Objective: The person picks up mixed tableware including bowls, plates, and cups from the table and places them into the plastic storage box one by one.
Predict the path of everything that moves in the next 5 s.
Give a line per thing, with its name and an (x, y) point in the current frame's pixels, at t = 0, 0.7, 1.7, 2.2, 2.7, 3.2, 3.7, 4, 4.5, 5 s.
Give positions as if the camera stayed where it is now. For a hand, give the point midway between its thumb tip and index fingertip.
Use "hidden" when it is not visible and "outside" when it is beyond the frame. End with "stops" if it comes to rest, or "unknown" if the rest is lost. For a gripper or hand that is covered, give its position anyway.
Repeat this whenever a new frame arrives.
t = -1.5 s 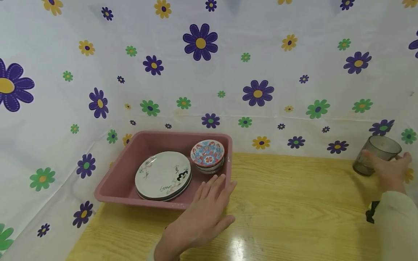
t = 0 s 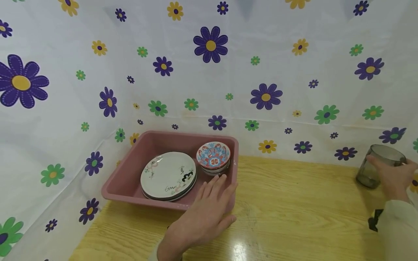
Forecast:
smoky gray transparent cup: (379, 166) (373, 161) (363, 159) (362, 159) (360, 159) (348, 158) (332, 158) (323, 159) (302, 163) (281, 171)

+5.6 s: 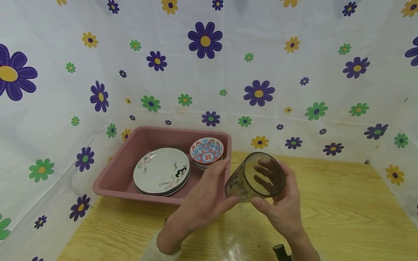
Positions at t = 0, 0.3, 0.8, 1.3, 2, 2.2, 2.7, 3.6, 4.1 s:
smoky gray transparent cup: (255, 178) (253, 178) (249, 182) (245, 187) (239, 183) (236, 179) (222, 170) (211, 160) (206, 156)
left hand: (226, 176) (227, 178) (229, 182) (227, 185) (221, 178) (217, 175) (209, 169) (202, 160) (198, 158)
right hand: (251, 172) (248, 174) (241, 179) (238, 183) (232, 179) (230, 178) (220, 168) (219, 170) (224, 173)

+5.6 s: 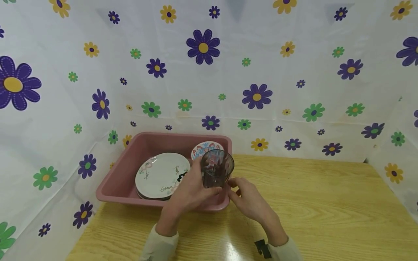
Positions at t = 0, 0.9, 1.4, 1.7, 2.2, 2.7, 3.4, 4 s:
smoky gray transparent cup: (216, 170) (216, 174) (215, 176) (215, 176) (213, 179) (210, 179) (206, 178) (206, 178)
left hand: (207, 169) (207, 171) (207, 173) (207, 172) (206, 175) (202, 173) (198, 171) (198, 170)

